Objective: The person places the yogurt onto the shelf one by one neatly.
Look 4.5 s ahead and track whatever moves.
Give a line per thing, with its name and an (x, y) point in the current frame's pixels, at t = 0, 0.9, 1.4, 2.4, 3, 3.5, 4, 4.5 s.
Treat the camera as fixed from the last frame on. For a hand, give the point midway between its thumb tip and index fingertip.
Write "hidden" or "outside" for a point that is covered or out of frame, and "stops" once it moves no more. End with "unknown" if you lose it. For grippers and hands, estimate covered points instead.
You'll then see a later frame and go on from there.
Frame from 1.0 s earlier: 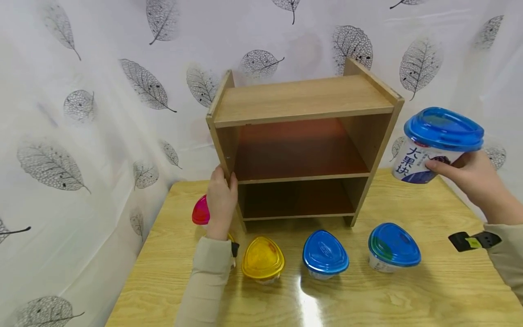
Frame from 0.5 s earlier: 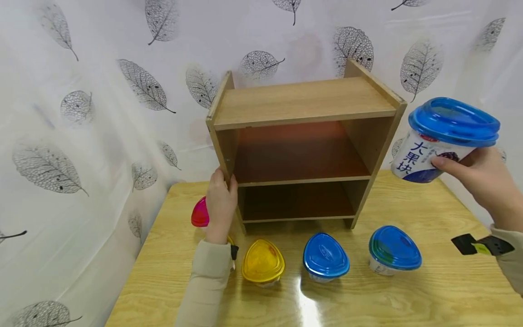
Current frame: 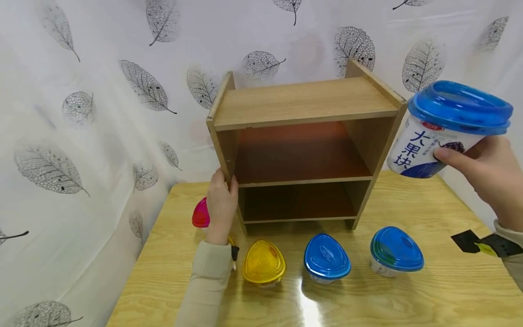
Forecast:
blue-lidded yogurt cup: (446, 129) (422, 88) (373, 72) (266, 73) (249, 71) (247, 74) stops
right hand: (439, 131) (413, 91) (368, 77) (265, 75) (248, 74) (248, 75) (248, 77) (265, 66)

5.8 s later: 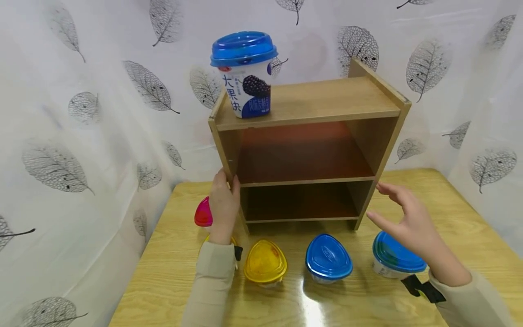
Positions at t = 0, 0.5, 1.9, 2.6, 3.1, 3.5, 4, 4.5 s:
blue-lidded yogurt cup: (396, 255) (396, 255) (390, 244) (389, 243) (384, 240) stops
right hand: (373, 200) (393, 229) (401, 243) (398, 241) (394, 235) (403, 234) (403, 236) (405, 229)

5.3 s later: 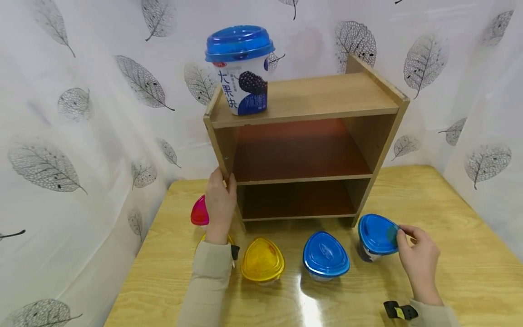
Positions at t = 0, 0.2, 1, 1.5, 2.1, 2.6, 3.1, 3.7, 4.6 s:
right hand: (401, 228) (400, 225) (398, 229) (399, 227) (395, 231) (391, 227) (391, 236) (373, 246) (378, 240)

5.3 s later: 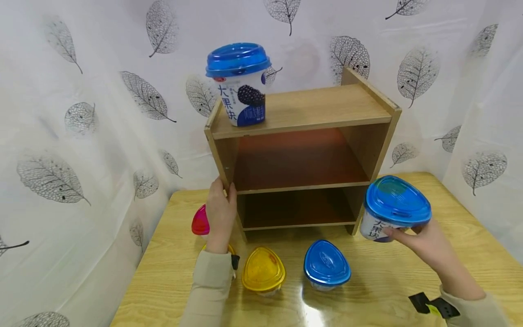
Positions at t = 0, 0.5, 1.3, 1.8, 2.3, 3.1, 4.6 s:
blue-lidded yogurt cup: (394, 209) (406, 171) (400, 74) (373, 68) (368, 71) stops
right hand: (389, 212) (402, 172) (400, 68) (375, 63) (368, 66) (374, 64) (324, 262)

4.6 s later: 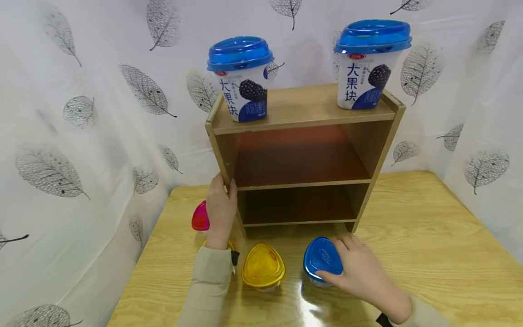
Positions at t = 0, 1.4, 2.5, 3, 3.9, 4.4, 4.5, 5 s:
right hand: (323, 257) (324, 254) (328, 244) (326, 248) (326, 249) (329, 246) stops

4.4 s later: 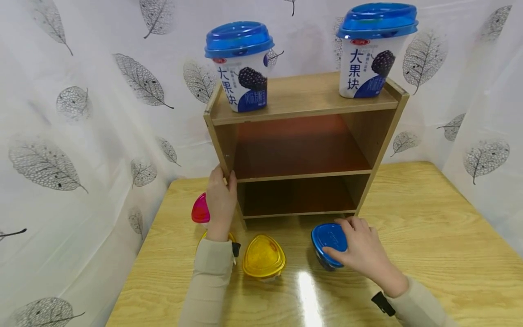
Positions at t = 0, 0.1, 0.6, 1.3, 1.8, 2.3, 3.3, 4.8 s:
blue-lidded yogurt cup: (329, 245) (329, 246) (327, 245) (326, 244) (326, 244) (326, 245) (322, 241) (275, 153)
right hand: (329, 237) (329, 237) (328, 235) (330, 234) (335, 239) (332, 248) (323, 245) (278, 158)

